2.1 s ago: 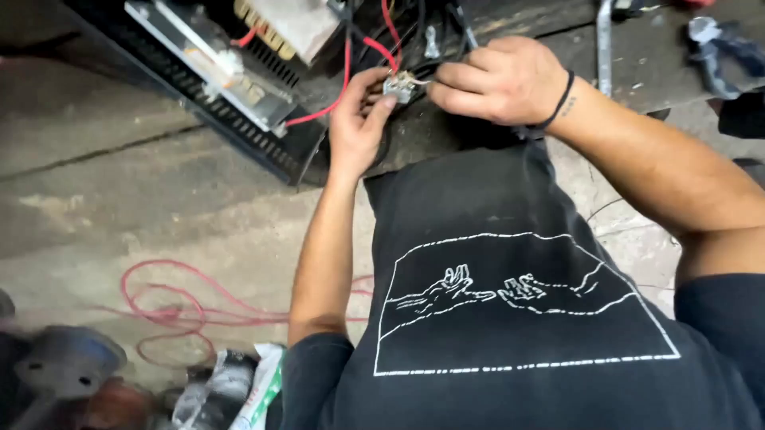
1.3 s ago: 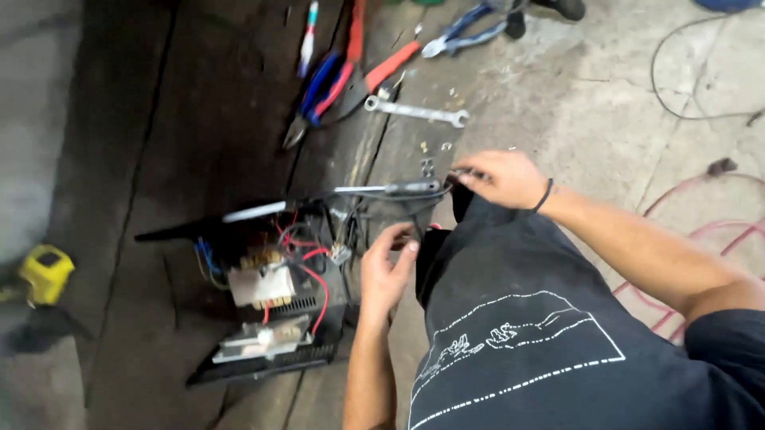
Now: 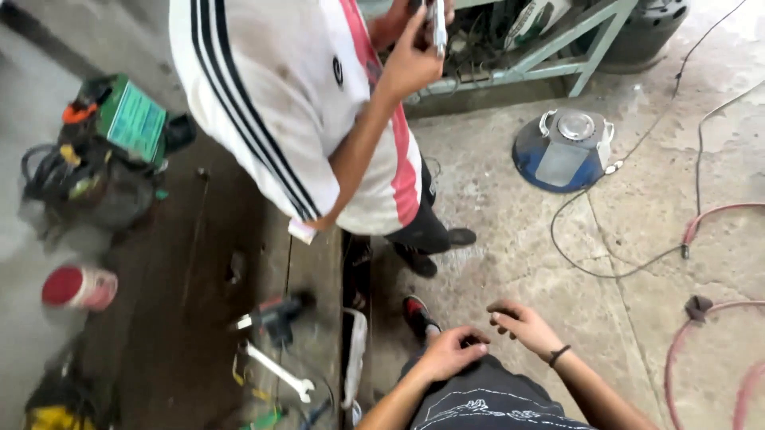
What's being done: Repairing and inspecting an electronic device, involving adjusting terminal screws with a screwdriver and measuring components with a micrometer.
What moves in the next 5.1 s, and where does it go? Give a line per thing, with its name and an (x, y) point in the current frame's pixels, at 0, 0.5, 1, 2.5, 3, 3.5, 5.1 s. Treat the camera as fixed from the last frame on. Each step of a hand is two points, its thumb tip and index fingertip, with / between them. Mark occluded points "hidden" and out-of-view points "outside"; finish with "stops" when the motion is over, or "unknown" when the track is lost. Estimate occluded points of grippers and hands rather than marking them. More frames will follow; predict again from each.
silver micrometer with black frame: (438, 26) (438, 26) (438, 26) (470, 163) (416, 314) (395, 369) (413, 288)
copper wire with yellow sleeve: hidden hidden hidden (511, 179) (388, 277) (362, 319) (371, 315)
left hand: (486, 348)/(488, 343) (436, 234)/(439, 231) (454, 154)/(455, 147) (458, 150)/(431, 144) (416, 311)/(390, 301) (364, 402)/(385, 376) (376, 332)/(374, 326)
right hand: (496, 317)/(488, 312) (458, 216)/(455, 211) (467, 137)/(461, 128) (514, 186)/(512, 192) (403, 296)/(407, 301) (376, 339)/(385, 343) (423, 306)/(397, 299)

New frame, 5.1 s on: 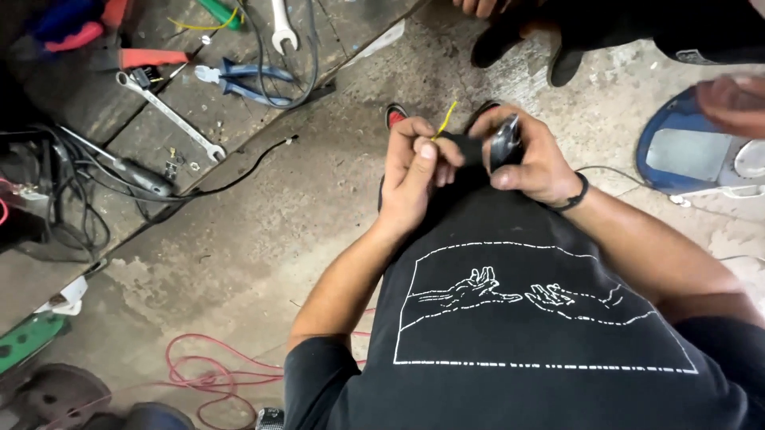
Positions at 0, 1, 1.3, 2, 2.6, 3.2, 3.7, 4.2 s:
silver micrometer with black frame: (503, 142) (359, 152) hidden hidden hidden hidden hidden hidden
copper wire with yellow sleeve: (445, 122) (345, 157) (377, 182) (388, 154) (357, 168) (386, 155) stops
left hand: (426, 147)/(430, 133) (344, 176)/(337, 162) (370, 190)/(374, 185) (359, 180)/(372, 182) (354, 170)/(357, 163) (377, 161)/(376, 158) (378, 159)/(375, 152) (349, 148)/(352, 145)
right hand: (491, 186)/(477, 127) (340, 164)/(337, 142) (376, 177)/(382, 175) unknown

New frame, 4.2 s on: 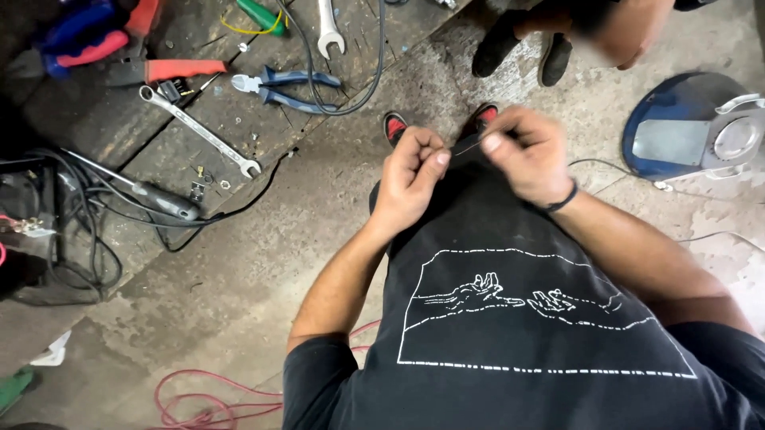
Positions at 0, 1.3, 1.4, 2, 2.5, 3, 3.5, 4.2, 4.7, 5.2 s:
silver micrometer with black frame: hidden outside outside (454, 40) (451, 47) (460, 39) (459, 35) (452, 41) (453, 45) (442, 52)
left hand: (437, 148)/(437, 145) (465, 109)/(481, 112) (469, 106)/(487, 109) (440, 42)/(459, 56) (418, 55)/(438, 65) (430, 55)/(449, 63) (428, 52)/(448, 63) (420, 54)/(438, 59) (423, 57)/(440, 60) (415, 59)/(434, 63)
right hand: (488, 134)/(493, 126) outside unknown

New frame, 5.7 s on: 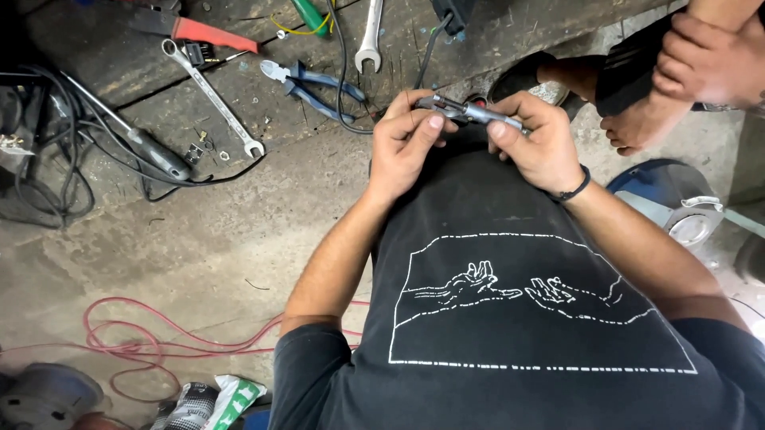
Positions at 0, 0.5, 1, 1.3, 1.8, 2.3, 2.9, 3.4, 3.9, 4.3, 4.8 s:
silver micrometer with black frame: (469, 113) (498, 100) (504, 100) (504, 99) (500, 101) (503, 103) (501, 100) (501, 99) (497, 104) (493, 112) (487, 113)
copper wire with yellow sleeve: hidden (433, 158) (451, 147) (453, 145) (449, 155) (455, 158) (452, 157) (451, 156) (454, 165) (452, 174) (446, 173)
left hand: (436, 117)/(451, 125) (449, 144)/(467, 133) (460, 152)/(473, 134) (460, 149)/(473, 134) (453, 130)/(470, 139) (457, 135)/(472, 140) (455, 131)/(470, 138) (454, 132)/(469, 137) (466, 146)/(477, 151) (470, 149)/(475, 158) (464, 146)/(470, 158)
right hand: (491, 125)/(489, 114) (552, 94)/(524, 80) (557, 89)/(524, 81) (557, 89)/(523, 79) (555, 92)/(520, 81) (555, 93)/(523, 84) (553, 91)/(526, 82) (551, 94)/(524, 82) (527, 113)/(526, 89) (531, 122)/(533, 97) (525, 122)/(523, 97)

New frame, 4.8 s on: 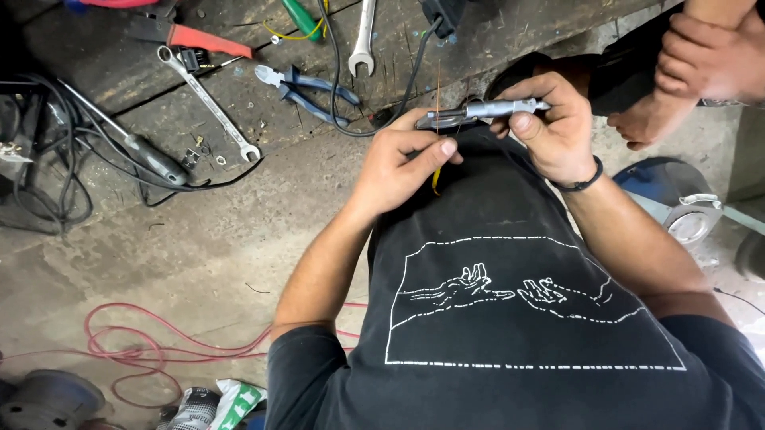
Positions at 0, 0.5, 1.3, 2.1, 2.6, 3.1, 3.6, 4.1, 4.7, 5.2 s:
copper wire with yellow sleeve: (436, 172) (437, 168) (442, 170) (442, 176) (439, 179) (425, 177) (409, 120) (407, 116) (425, 171) (428, 169)
left hand: (453, 145)/(460, 157) (453, 140)/(459, 155) (452, 135)/(465, 157) (453, 143)/(463, 165) (451, 142)/(463, 155) (433, 135)/(446, 151) stops
right hand: (515, 121)/(512, 95) (523, 113)/(510, 94) (533, 95)/(508, 94) (533, 100)/(505, 99) (520, 109)/(505, 94) (498, 123)/(500, 100) (511, 121)/(510, 100) (509, 120)/(512, 99) (517, 110)/(503, 98) (514, 103)/(499, 104)

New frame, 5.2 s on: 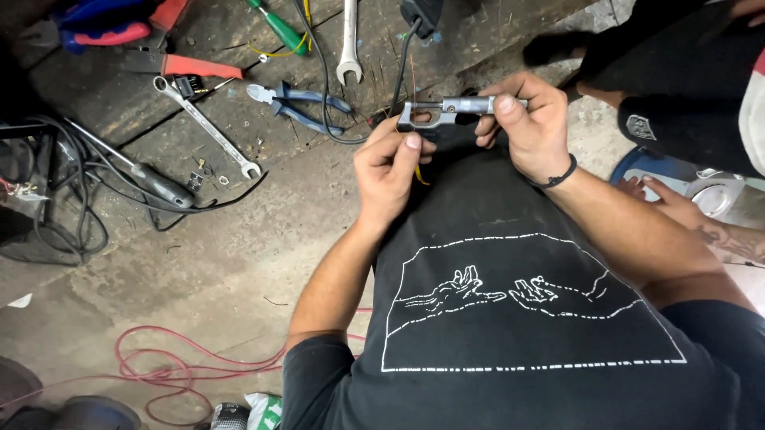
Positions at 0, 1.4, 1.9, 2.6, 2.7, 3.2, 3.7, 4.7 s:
left hand: (415, 135)/(431, 148) (419, 143)/(433, 153) (412, 137)/(431, 149) (407, 132)/(428, 144) (409, 136)/(429, 146) (425, 151)/(434, 163) stops
right hand: (498, 97)/(486, 99) (499, 97)/(483, 103) (496, 87)/(482, 104) (477, 100)/(478, 88) (473, 105)/(480, 87) (475, 120)/(482, 97) (477, 120)/(483, 99) (485, 95)/(480, 101)

